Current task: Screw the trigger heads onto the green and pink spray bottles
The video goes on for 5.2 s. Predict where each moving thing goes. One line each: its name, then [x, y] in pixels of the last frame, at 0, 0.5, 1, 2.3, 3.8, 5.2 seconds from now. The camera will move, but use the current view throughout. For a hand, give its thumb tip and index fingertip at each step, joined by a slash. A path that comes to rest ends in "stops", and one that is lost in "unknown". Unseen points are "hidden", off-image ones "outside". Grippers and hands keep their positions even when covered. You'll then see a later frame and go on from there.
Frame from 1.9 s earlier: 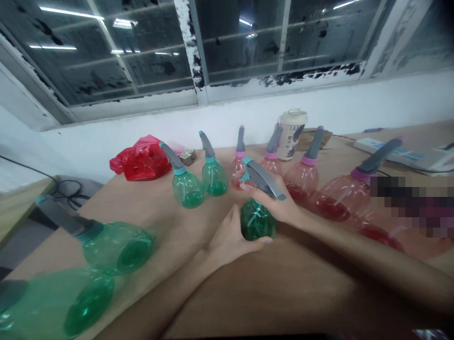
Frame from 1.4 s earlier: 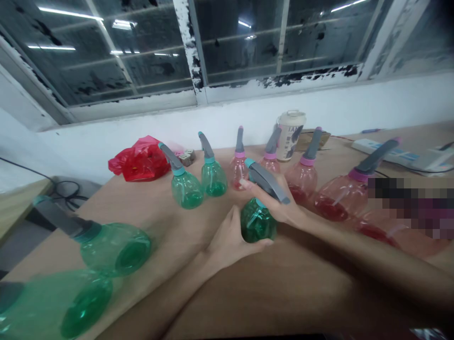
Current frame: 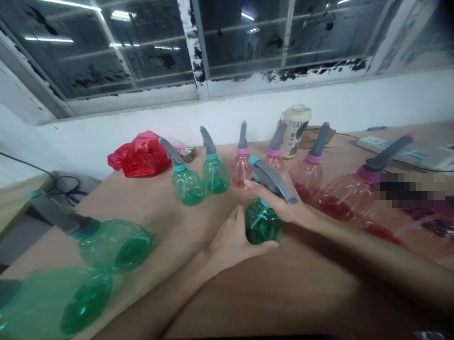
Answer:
green spray bottle with grey trigger head: [263, 214] [262, 214] [262, 214] [272, 203] [157, 206] [153, 205]
green spray bottle with grey trigger head: [186, 180] [186, 180] [186, 180] [186, 180] [186, 180] [257, 206]
left hand: [276, 245]/[254, 205] [276, 245]/[254, 206] [275, 245]/[255, 207] [277, 240]/[246, 197] [296, 293]/[284, 273] [284, 265]/[276, 251]
right hand: [247, 185]/[252, 186] [247, 187]/[243, 179] [247, 187]/[243, 178] [261, 213]/[267, 200] [125, 225]/[155, 195] [256, 214]/[260, 209]

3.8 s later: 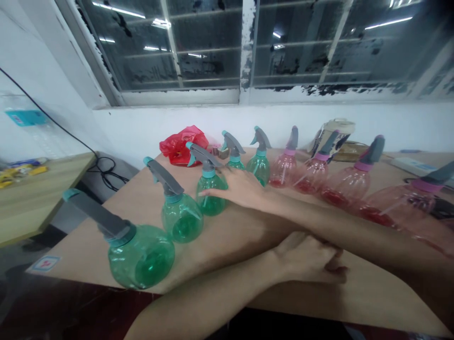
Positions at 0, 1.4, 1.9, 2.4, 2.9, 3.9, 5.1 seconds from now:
green spray bottle with grey trigger head: [236, 165] [311, 197] [317, 195] [311, 191] [309, 190] [309, 189] [309, 194]
left hand: [350, 279]/[333, 262] [345, 249]/[334, 237] [328, 236]/[322, 230] [336, 248]/[326, 236] [354, 285]/[343, 252] [363, 295]/[350, 255] [360, 292]/[351, 252]
right hand: [204, 192]/[216, 175] [318, 200]/[318, 198] [310, 171]/[303, 157] [305, 165]/[301, 159] [301, 161]/[304, 164] [301, 164]/[300, 159] [301, 169]/[294, 160]

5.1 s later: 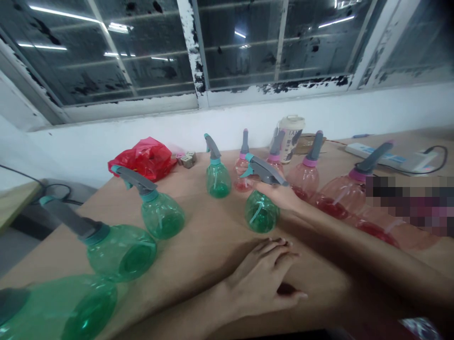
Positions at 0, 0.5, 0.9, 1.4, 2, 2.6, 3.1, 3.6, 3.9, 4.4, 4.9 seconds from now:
green spray bottle with grey trigger head: [262, 204] [264, 207] [261, 207] [261, 206] [263, 211] [260, 210] [260, 209] [257, 213] [235, 211] [203, 201] [194, 192]
left hand: [310, 304]/[303, 259] [309, 307]/[302, 260] [311, 312]/[302, 262] [311, 310]/[302, 263] [310, 308]/[302, 263] [311, 308]/[303, 264] [311, 307]/[302, 265] [312, 313]/[303, 271] [314, 318]/[303, 274] [314, 316]/[297, 281] [310, 320]/[299, 284]
right hand: [247, 181]/[240, 171] [245, 182]/[250, 182] [247, 181]/[243, 174] [246, 182]/[243, 173] [247, 185]/[250, 188] [245, 186]/[241, 176] [244, 185]/[241, 176] [239, 188]/[236, 182] [211, 190]/[210, 182] [175, 180]/[181, 179] [167, 170]/[172, 167]

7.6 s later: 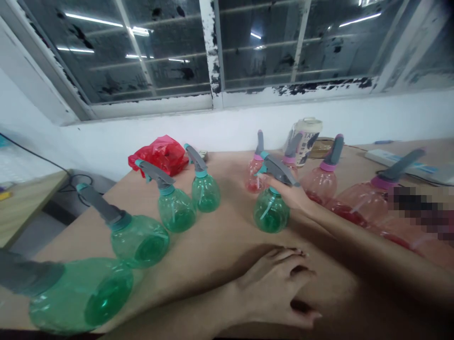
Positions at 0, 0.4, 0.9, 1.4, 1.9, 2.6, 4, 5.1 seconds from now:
green spray bottle with grey trigger head: [272, 202] [270, 202] [272, 203] [273, 202] [274, 204] [275, 208] [273, 224] [274, 226]
left hand: [326, 327]/[319, 275] [325, 321]/[317, 274] [336, 319]/[327, 276] [341, 309]/[336, 275] [349, 305]/[343, 276] [353, 305]/[348, 278] [353, 305]/[346, 280] [352, 304]/[344, 277]
right hand: [261, 175]/[258, 172] [258, 177]/[255, 174] [260, 180]/[253, 167] [260, 178]/[253, 166] [257, 177]/[256, 177] [260, 182]/[256, 174] [254, 200]/[247, 190] [255, 199]/[255, 200]

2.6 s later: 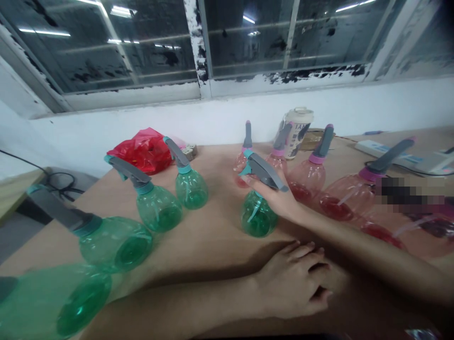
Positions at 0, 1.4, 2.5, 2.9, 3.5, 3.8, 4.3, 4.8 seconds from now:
green spray bottle with grey trigger head: [259, 206] [256, 225] [257, 226] [254, 223] stops
right hand: [245, 179]/[240, 170] [235, 199]/[229, 188] [237, 198]/[238, 198] [235, 197]/[228, 185] [235, 196]/[228, 186] [233, 192]/[237, 193] [228, 205]/[233, 189] [245, 234]/[241, 206]

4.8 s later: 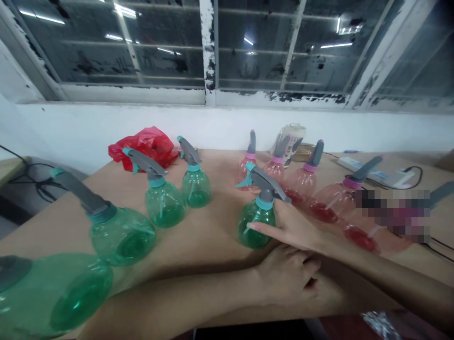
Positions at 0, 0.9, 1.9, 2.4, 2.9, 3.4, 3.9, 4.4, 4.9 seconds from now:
green spray bottle with grey trigger head: [258, 216] [227, 180] [221, 170] stops
pink spray bottle with grey trigger head: [248, 166] [248, 166] [248, 166] [246, 170] [250, 177] [266, 205] [268, 208] [262, 218] [264, 217]
left hand: [322, 286]/[318, 268] [324, 289]/[319, 265] [324, 286]/[318, 265] [322, 286]/[319, 264] [322, 283]/[319, 266] [268, 223]/[260, 212] [292, 188]/[280, 167] [269, 191]/[273, 180] [272, 185]/[269, 189]
right hand: [252, 227]/[248, 203] [220, 179]/[233, 168] [249, 165]/[256, 158] [240, 165]/[252, 157] [245, 174]/[257, 166] [260, 203]/[271, 186] [252, 235]/[263, 194] [278, 202]/[273, 203] [275, 206]/[275, 213]

